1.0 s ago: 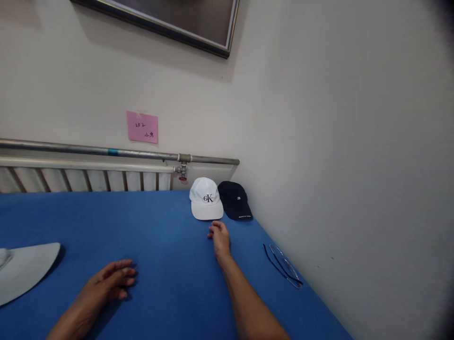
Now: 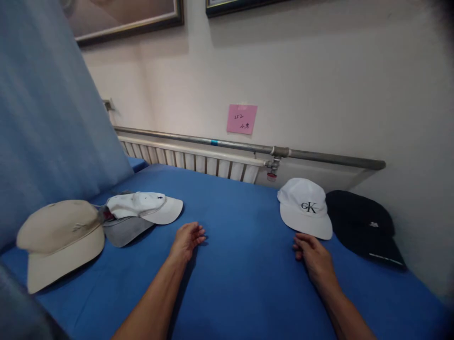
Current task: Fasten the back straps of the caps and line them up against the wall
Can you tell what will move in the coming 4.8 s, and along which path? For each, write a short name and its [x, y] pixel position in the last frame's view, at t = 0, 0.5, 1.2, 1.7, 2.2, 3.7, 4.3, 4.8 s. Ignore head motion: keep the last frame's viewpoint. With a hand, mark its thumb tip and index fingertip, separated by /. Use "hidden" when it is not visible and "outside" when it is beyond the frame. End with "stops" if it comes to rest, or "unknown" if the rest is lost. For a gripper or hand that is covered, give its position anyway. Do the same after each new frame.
white cap with brass buckle: [145, 206] [145, 206] [149, 204] [224, 201] [258, 270] [247, 252] [240, 250] [237, 242]
left hand: [198, 223]/[197, 223] [166, 222]/[163, 222] [174, 211]/[173, 212] [210, 237]/[212, 232] [212, 233]/[210, 238] [230, 266]/[231, 268] [234, 257]/[230, 263] [229, 254]/[229, 258]
right hand: [295, 237]/[296, 235] [295, 238]/[294, 236] [295, 238]/[292, 236] [289, 236]/[287, 234] [278, 238]/[270, 235] [280, 335]/[260, 323] [263, 278]/[256, 261] [247, 254]/[249, 255]

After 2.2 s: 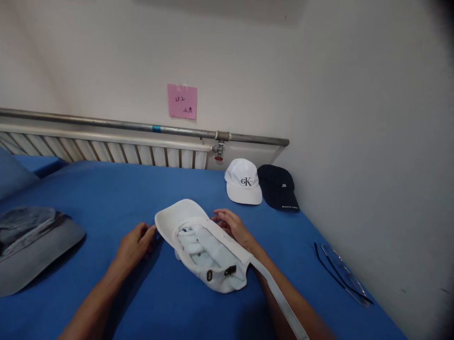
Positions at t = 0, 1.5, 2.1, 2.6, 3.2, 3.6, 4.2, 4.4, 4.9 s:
white cap with brass buckle: [204, 247] [184, 238] [174, 239] [176, 231] stops
left hand: [159, 228]/[156, 233] [174, 256]/[174, 257] [177, 246]/[176, 252] [174, 244]/[176, 247] [172, 246]/[176, 247] [173, 246]/[176, 245] [174, 246]/[176, 246] [173, 246]/[175, 247] [173, 250]/[176, 250]
right hand: [219, 213]/[215, 213] [223, 294]/[206, 293] [202, 256]/[196, 242] [191, 238]/[195, 237] [186, 245]/[191, 246] [187, 244]/[189, 243] [187, 247]/[186, 245] stops

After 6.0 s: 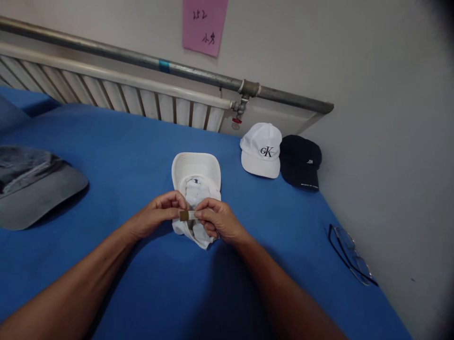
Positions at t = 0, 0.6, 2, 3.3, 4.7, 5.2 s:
left hand: [185, 211]/[182, 209] [184, 213]/[183, 215] [192, 222]/[184, 214] [190, 220]/[187, 213] [190, 222]/[197, 214] [190, 218]/[194, 213]

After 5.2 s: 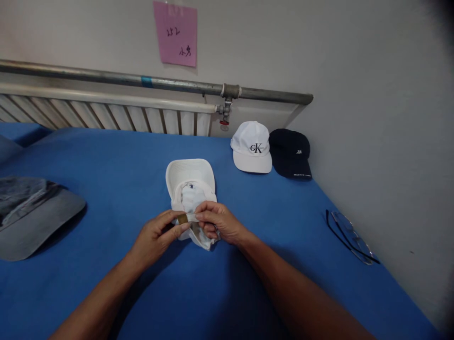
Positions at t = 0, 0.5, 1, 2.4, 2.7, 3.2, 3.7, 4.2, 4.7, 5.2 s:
white cap with brass buckle: [192, 200] [192, 201] [192, 202] [192, 202] [191, 202] [191, 203] [191, 206] [191, 208] [192, 214] [193, 216]
left hand: [187, 223]/[191, 219] [188, 227]/[193, 221] [188, 230]/[195, 223] [189, 226]/[189, 220] [190, 228]/[191, 222] [191, 229]/[190, 222] [192, 235]/[190, 230] [193, 243]/[194, 228] [190, 258]/[199, 247] [199, 259]/[209, 252]
right hand: [196, 217]/[198, 214] [193, 220]/[195, 219] [192, 223]/[194, 221] [195, 221]/[196, 216] [195, 222]/[195, 216] [197, 222]/[196, 216] [198, 231]/[196, 221] [198, 233]/[197, 223] [218, 246]/[208, 231] [228, 234]/[217, 236]

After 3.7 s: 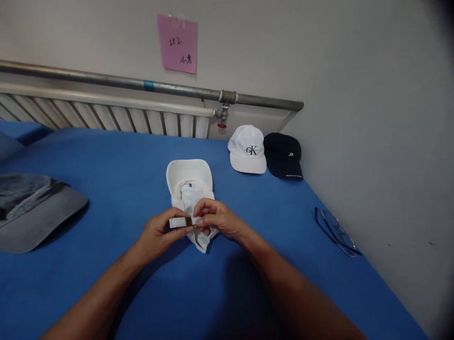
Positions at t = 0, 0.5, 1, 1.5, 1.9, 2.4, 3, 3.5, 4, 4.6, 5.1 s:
white cap with brass buckle: [191, 200] [190, 202] [191, 208] [192, 210] [192, 208] [190, 208] [190, 208] [191, 211] [191, 216] [193, 220] [185, 218]
left hand: [191, 227]/[190, 223] [192, 234]/[193, 221] [190, 247]/[198, 237] [198, 247]/[207, 242] [196, 244]/[199, 245] [202, 245]/[192, 249] [199, 236]/[187, 246] [186, 218]/[191, 240] unknown
right hand: [197, 223]/[195, 214] [197, 225]/[196, 216] [215, 236]/[206, 223] [225, 225]/[214, 227] [207, 250]/[201, 238] [199, 244]/[205, 245] [196, 234]/[204, 240] [199, 232]/[203, 239] [207, 227]/[214, 232] [215, 219]/[216, 219] [202, 240]/[198, 239]

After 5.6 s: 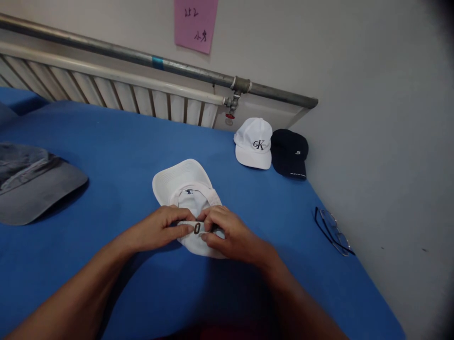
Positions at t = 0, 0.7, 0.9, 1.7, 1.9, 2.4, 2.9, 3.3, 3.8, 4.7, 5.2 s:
left hand: [193, 227]/[193, 232] [190, 216]/[188, 233] [193, 218]/[188, 235] [193, 232]/[201, 217] [195, 229]/[201, 215] [200, 228]/[200, 216] [202, 224]/[201, 212] [203, 222]/[201, 212] [203, 222]/[200, 213] [199, 224]/[200, 216] [197, 225]/[196, 218]
right hand: [205, 233]/[206, 234] [201, 239]/[207, 240] [203, 244]/[209, 245] [206, 232]/[211, 236] [207, 230]/[211, 235] [208, 229]/[207, 236] [210, 225]/[206, 233] [208, 224]/[205, 231] [206, 221]/[205, 228] [205, 221]/[205, 218] [215, 231]/[215, 229]

